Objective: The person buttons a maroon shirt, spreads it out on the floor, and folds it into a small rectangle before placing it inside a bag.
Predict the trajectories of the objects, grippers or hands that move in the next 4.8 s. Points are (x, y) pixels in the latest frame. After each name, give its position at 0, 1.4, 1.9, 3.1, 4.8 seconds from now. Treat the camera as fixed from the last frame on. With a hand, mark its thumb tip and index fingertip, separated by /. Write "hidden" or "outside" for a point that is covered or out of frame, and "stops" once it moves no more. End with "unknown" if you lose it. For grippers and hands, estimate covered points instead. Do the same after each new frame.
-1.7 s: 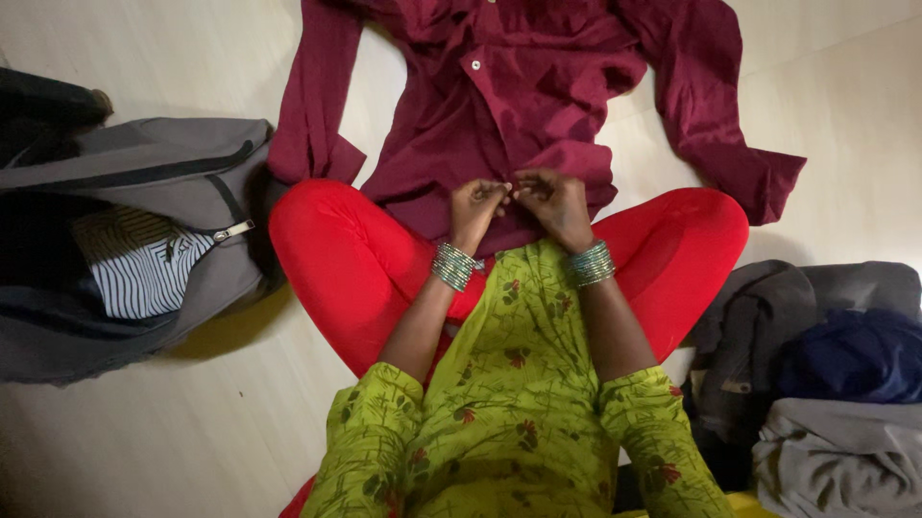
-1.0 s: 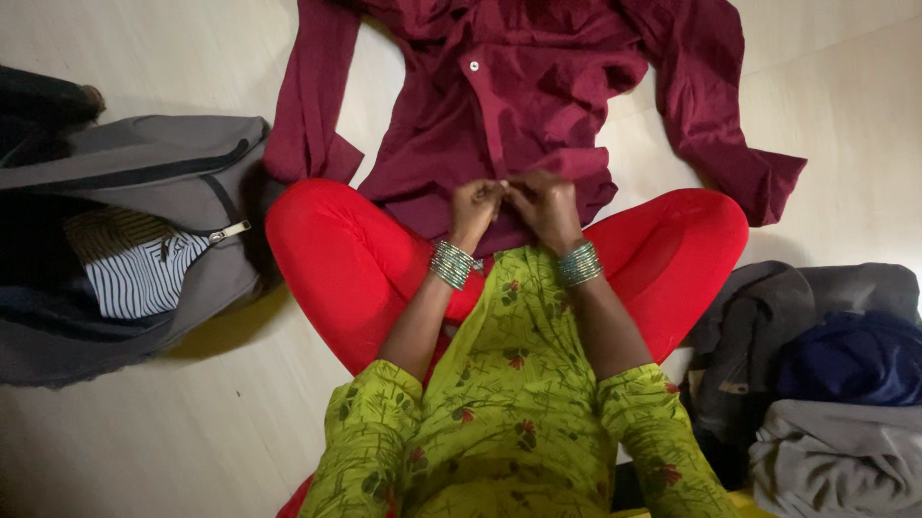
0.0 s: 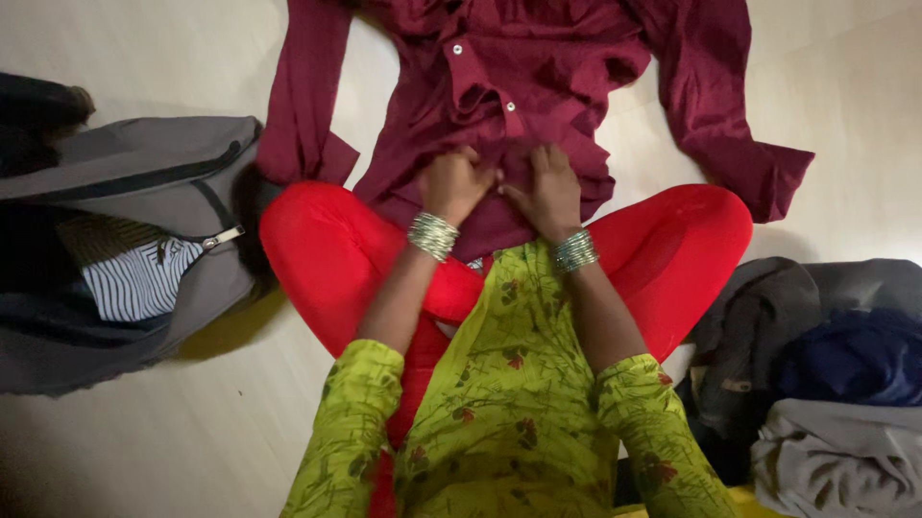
maroon shirt: (511, 89) (529, 79) (537, 55) (577, 5) outside
left hand: (486, 172)/(470, 161) (477, 37)/outside (410, 14)/outside outside unknown
right hand: (509, 183)/(531, 156) (542, 140)/(602, 104) (687, 42)/(690, 12) (581, 118)/(673, 52) outside

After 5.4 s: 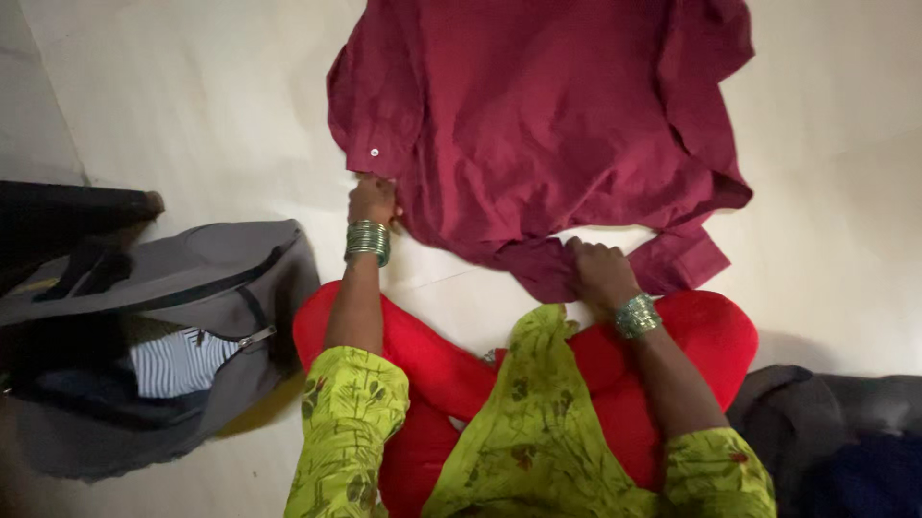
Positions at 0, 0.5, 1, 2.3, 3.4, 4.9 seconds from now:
left hand: (394, 180)/(381, 186) (365, 173)/(368, 188) (400, 168)/(376, 173) (398, 207)/(394, 195) (417, 192)/(416, 171) (384, 237)/(379, 239)
right hand: (572, 261)/(575, 249) (560, 285)/(567, 283) (541, 296)/(541, 283) (751, 189)/(754, 174) (683, 201)/(696, 191) (698, 214)/(689, 211)

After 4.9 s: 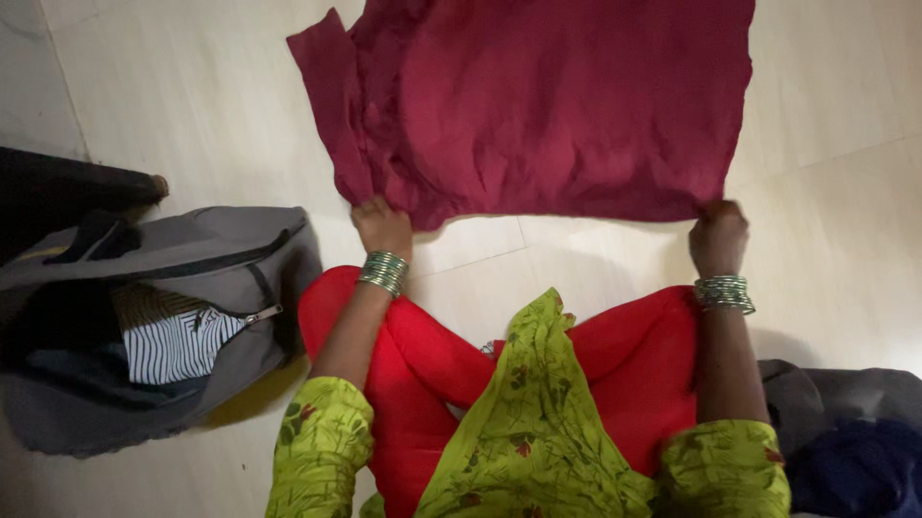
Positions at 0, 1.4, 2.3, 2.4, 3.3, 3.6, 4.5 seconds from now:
maroon shirt: (540, 101) (540, 119) (547, 125) (546, 123) (548, 108) stops
left hand: (392, 215)/(386, 217) (349, 179)/(316, 162) (355, 210)/(353, 220) (354, 221)/(352, 232) (456, 178)/(430, 150) (529, 200)/(517, 162) (474, 165)/(467, 132)
right hand: (709, 210)/(701, 208) (671, 249)/(695, 253) (602, 217)/(635, 190) (600, 220)/(633, 190) (638, 182)/(681, 176) (584, 185)/(622, 162) (536, 168)/(550, 133)

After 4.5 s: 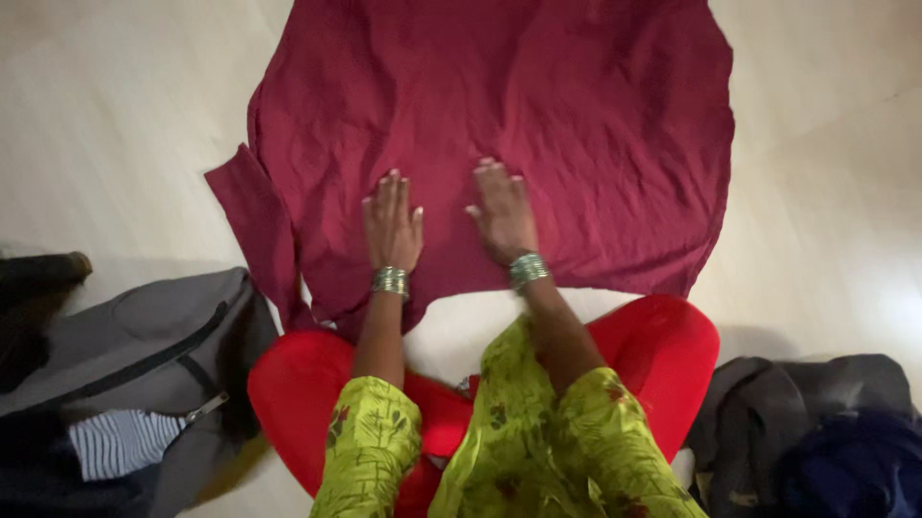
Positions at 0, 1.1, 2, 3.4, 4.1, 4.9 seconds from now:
maroon shirt: (493, 129) (493, 129) (493, 129) (493, 129) (481, 108) (505, 103)
left hand: (416, 207)/(404, 175) (315, 168)/(284, 149) (369, 163)/(328, 145) (486, 162)/(473, 123) (483, 163)/(471, 123) (488, 164)/(479, 122)
right hand: (478, 204)/(487, 168) (530, 170)/(568, 149) (589, 146)/(629, 127) outside outside outside/(805, 6)

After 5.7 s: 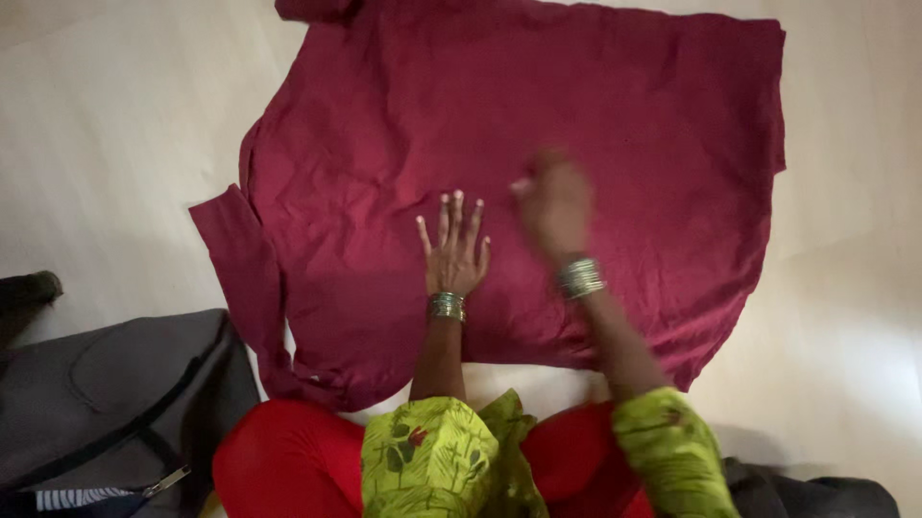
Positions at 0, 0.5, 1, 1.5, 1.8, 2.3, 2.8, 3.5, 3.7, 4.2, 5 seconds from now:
maroon shirt: (507, 187) (507, 187) (507, 187) (507, 187) (507, 187) (507, 187) (507, 187) (495, 150) (502, 146) (510, 137) (489, 196)
left hand: (488, 240)/(476, 201) (482, 233)/(459, 198) (435, 205)/(423, 187) (336, 122)/(309, 94) (337, 127)/(307, 97) (431, 124)/(415, 92) (446, 82)/(442, 38) (450, 76)/(446, 32) (449, 77)/(446, 32) (455, 72)/(451, 27) (446, 77)/(441, 32)
right hand: (541, 191)/(554, 179) (682, 194)/(725, 176) (532, 202)/(571, 172) (484, 160)/(528, 127) (478, 147)/(508, 101) (521, 126)/(548, 84) (664, 56)/(707, 20) (787, 131)/(812, 123) (785, 142)/(817, 138) (826, 146)/(829, 145) (794, 118)/(845, 116)

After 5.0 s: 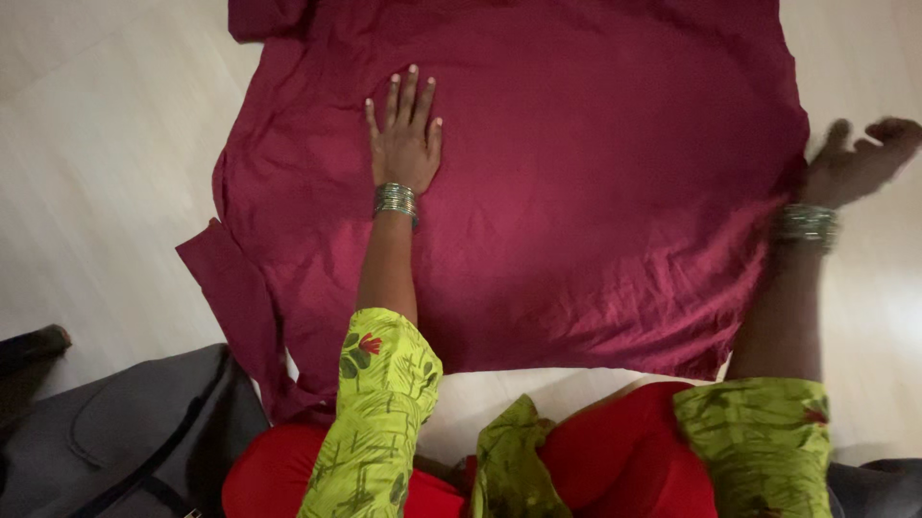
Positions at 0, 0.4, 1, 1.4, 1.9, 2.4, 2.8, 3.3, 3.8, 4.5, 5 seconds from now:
maroon shirt: (501, 173) (501, 173) (501, 173) (501, 173) (501, 173) (498, 254) (499, 258) (510, 214) (500, 214) (491, 210) (473, 233)
left hand: (438, 118)/(430, 79) (433, 129)/(424, 91) (398, 292)/(366, 269) (417, 336)/(382, 320) (364, 365)/(341, 360) (331, 357)/(311, 363) (322, 344)/(309, 353) (303, 257)/(286, 269) (298, 265)/(296, 260) (291, 329)/(271, 329) (321, 331)/(334, 325)
right hand: (780, 118)/(829, 110) (702, 139)/(756, 105) (603, 242)/(646, 213) (514, 323)/(554, 284) (623, 323)/(671, 320) (678, 353)/(718, 344) (706, 352)/(713, 360) (736, 260)/(739, 275) (715, 257)/(717, 257) (357, 451)/(355, 390) (344, 266)/(355, 269)

